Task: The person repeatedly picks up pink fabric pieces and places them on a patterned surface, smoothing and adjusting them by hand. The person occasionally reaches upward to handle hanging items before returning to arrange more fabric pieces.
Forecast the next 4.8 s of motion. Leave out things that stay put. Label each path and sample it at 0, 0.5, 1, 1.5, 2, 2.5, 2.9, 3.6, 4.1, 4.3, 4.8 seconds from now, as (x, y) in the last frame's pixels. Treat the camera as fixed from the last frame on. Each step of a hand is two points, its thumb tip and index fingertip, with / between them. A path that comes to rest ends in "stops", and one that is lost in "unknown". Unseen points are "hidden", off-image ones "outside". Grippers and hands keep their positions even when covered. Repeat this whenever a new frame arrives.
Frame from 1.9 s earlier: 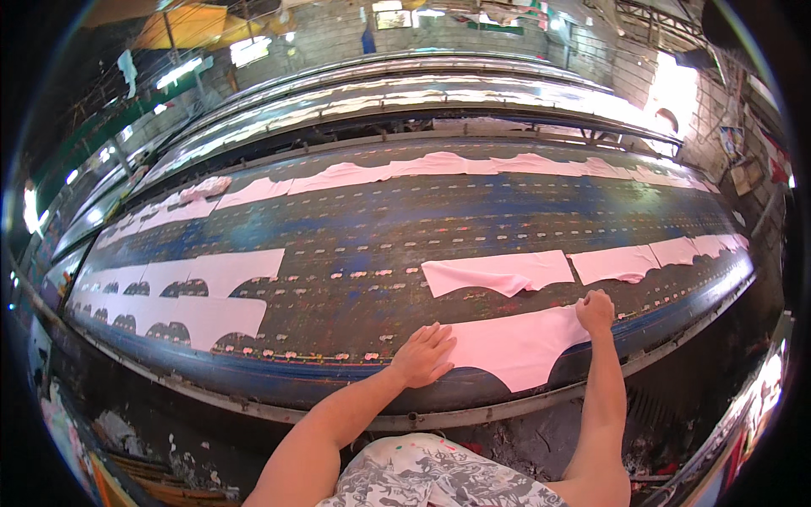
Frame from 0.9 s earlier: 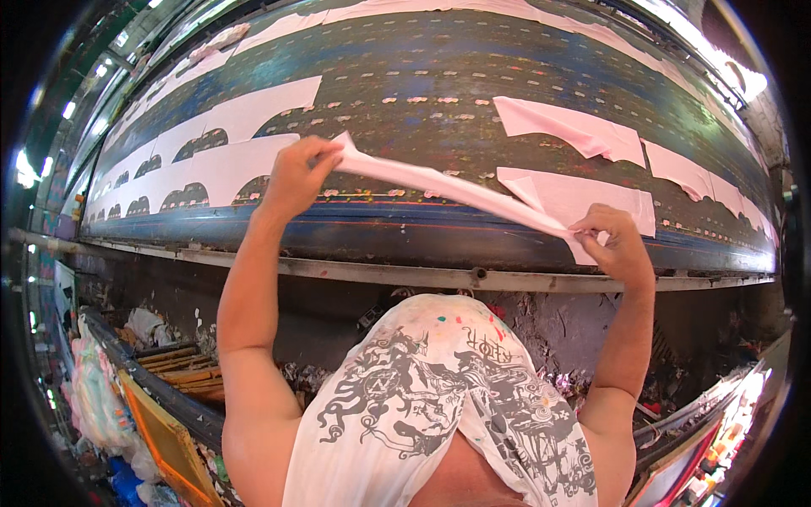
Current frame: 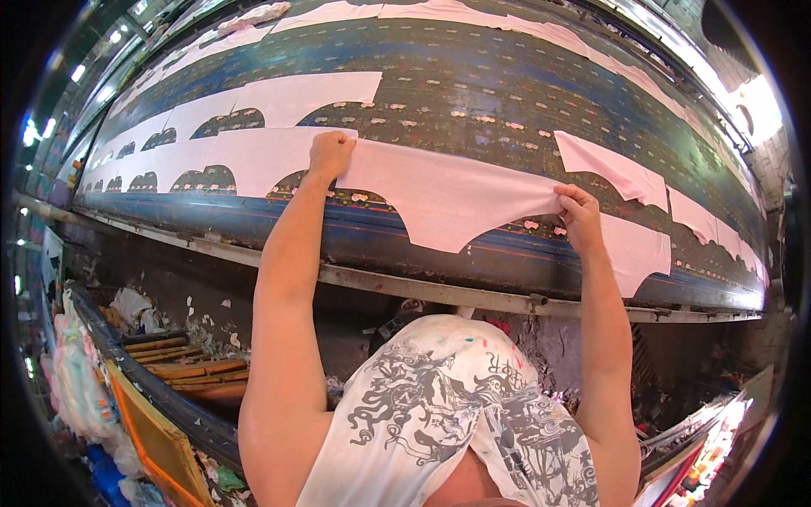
pink fabric piece: (444, 193) (457, 175) (457, 178) (452, 166) (461, 165) stops
left hand: (355, 141)/(348, 142) (357, 127)/(353, 129) (355, 128)/(348, 126) (510, 214)/(505, 165) (540, 218)/(543, 177) (545, 205)/(543, 174) (548, 192)/(545, 176) (525, 173)/(514, 163) (518, 172)/(512, 151) (549, 153)/(542, 132) (689, 170)/(688, 156)
right hand: (558, 197)/(555, 188) (560, 192)/(561, 170) (555, 189)/(555, 168) (557, 195)/(553, 172) (585, 221)/(585, 203) (539, 282)/(536, 264) (550, 352)/(552, 336) (679, 406)/(687, 402) (707, 410)/(713, 404) (727, 383)/(731, 377) (748, 325)/(750, 320)

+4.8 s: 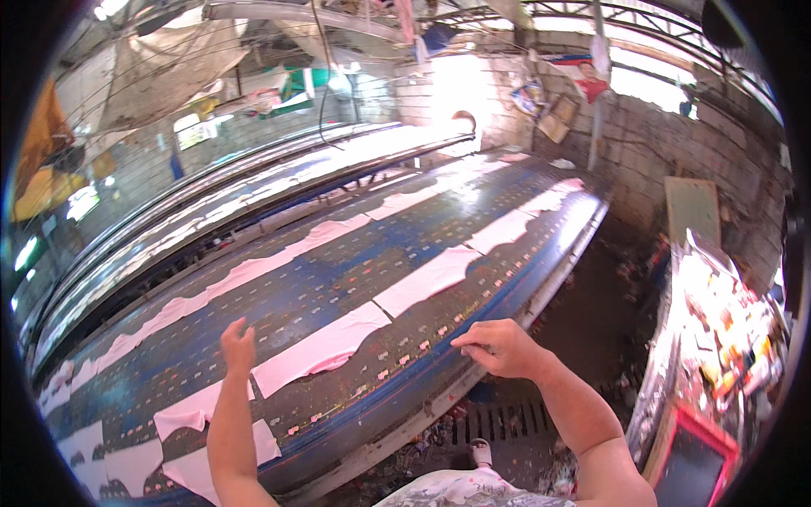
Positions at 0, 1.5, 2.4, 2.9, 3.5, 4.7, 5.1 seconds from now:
left hand: (246, 331)/(240, 320) (243, 36)/(233, 43) (243, 0)/(229, 7) outside/(226, 10) outside outside outside
right hand: (466, 350)/(455, 344) (361, 33)/(351, 38) (366, 20)/(354, 23) (369, 19)/(356, 24) (365, 21)/(360, 21) stops

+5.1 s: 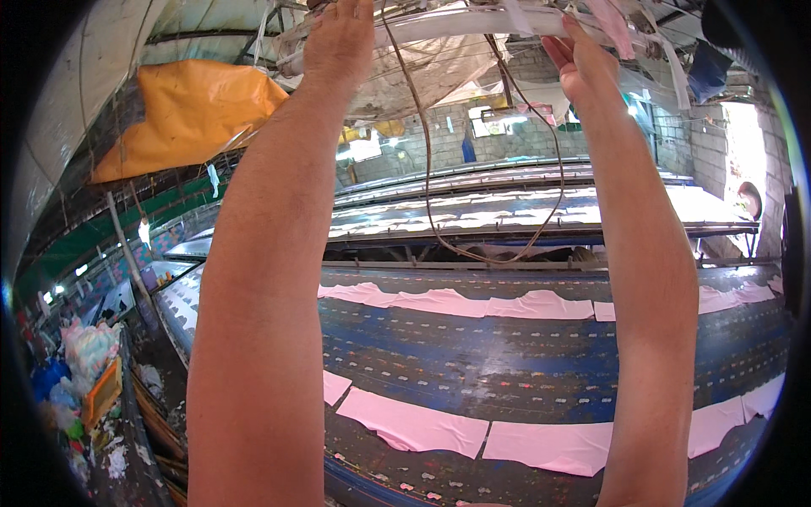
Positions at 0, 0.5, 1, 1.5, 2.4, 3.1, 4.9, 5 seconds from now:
left hand: (353, 31)/outside (352, 40)/outside (355, 41)/outside (378, 62)/(364, 6) (372, 377)/(396, 356) (313, 414)/(283, 365) (240, 459)/(233, 439) (237, 457)/(230, 437)
right hand: (564, 19)/(569, 24) (554, 11)/(553, 12) (559, 10)/(557, 6) (561, 2)/outside (574, 278)/(571, 266) (427, 423)/(442, 397) (319, 440)/(314, 429) (314, 438)/(309, 428)

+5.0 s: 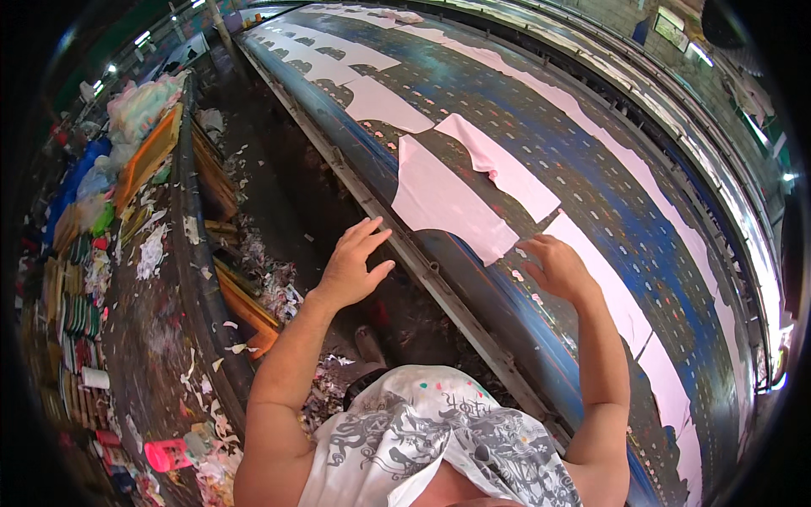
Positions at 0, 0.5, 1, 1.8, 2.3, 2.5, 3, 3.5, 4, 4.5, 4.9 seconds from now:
pink fabric piece: (444, 200) (444, 200) (444, 200) (458, 202) (441, 197) (449, 220) (456, 229) (399, 131) (340, 60) (355, 99) (350, 100)
left hand: (389, 265)/(389, 231) (308, 199)/(307, 180) (309, 156)/(313, 140) (371, 129)/(383, 112) (424, 154)/(442, 141) (421, 152)/(441, 138) (427, 197)/(455, 180) (419, 125)/(426, 133) (320, 22)/(326, 18) (345, 59)/(347, 62) (334, 76)/(334, 72)
right hand: (527, 268)/(521, 248) (424, 198)/(422, 187) (415, 152)/(421, 151) (410, 170)/(408, 170) (440, 233)/(445, 232) (496, 269)/(506, 276) (503, 261)/(506, 270) (406, 115)/(416, 110) (353, 119)/(361, 120) (382, 133)/(396, 134) (366, 119)/(371, 109)

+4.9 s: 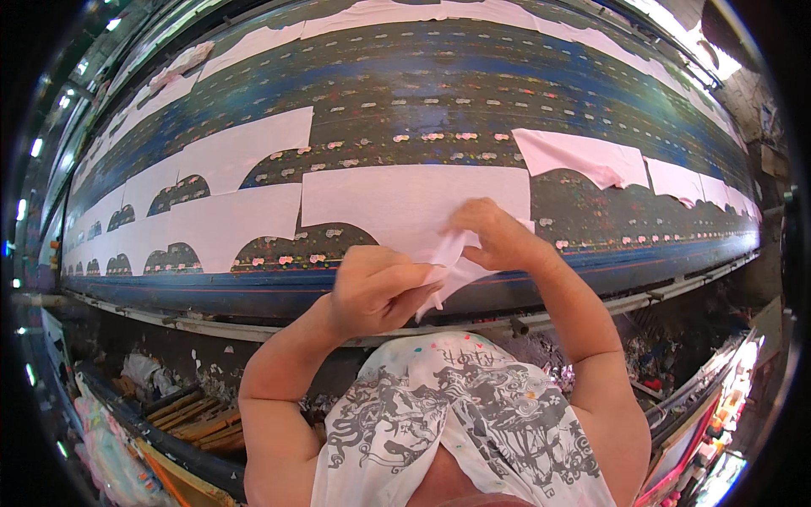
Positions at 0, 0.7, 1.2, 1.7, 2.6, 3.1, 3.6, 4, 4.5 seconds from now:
pink fabric piece: (450, 264) (413, 147) (413, 139) (416, 125) stops
left hand: (425, 277)/(423, 272) (312, 127)/(307, 130) (311, 118)/(306, 119) (309, 108)/(304, 112) (518, 155)/(504, 115) (411, 167)/(392, 131) (386, 220)/(372, 179) (387, 213)/(374, 177) (385, 211)/(371, 175)
right hand: (463, 251)/(447, 231) (519, 124)/(513, 120) (515, 134)/(511, 116) (511, 120)/(508, 103) (525, 112)/(522, 95) (515, 112)/(510, 98) (475, 204)/(464, 171) (474, 223)/(478, 182) (554, 277)/(560, 252)

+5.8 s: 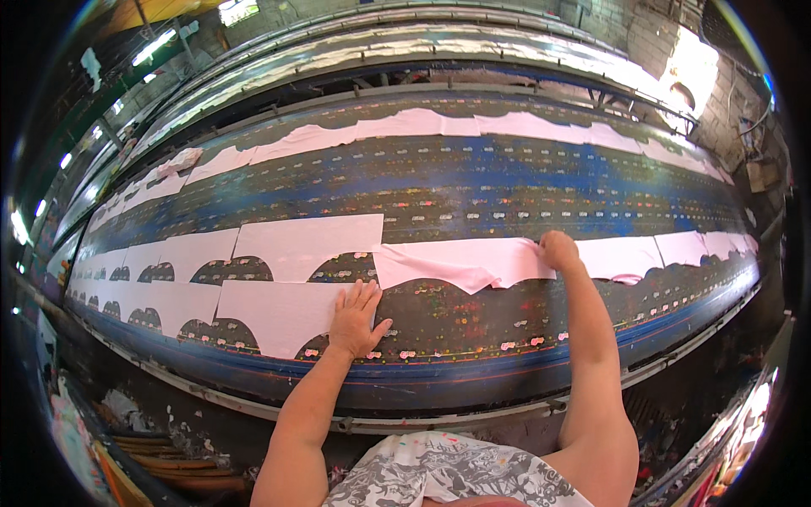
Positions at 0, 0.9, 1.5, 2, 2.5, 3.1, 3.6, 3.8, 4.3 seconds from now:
pink fabric piece: (466, 262) (525, 325) (615, 339) (598, 329) (593, 325) (620, 349) (542, 397) (482, 417) (467, 323)
left hand: (389, 322)/(378, 290) (444, 289)/(449, 281) (536, 333)/(533, 335) (553, 336)/(561, 317) (554, 350)/(561, 328) (557, 326)/(567, 305) (416, 384)/(417, 377) (343, 381)/(343, 377) (363, 293)/(358, 293)
right hand: (536, 249)/(543, 247) (630, 348)/(627, 335) (703, 309)/(698, 305) (652, 296)/(654, 296) (646, 299)/(647, 299) (668, 351)/(672, 348) (657, 408)/(655, 388) (615, 401)/(616, 396) (574, 299)/(568, 290)

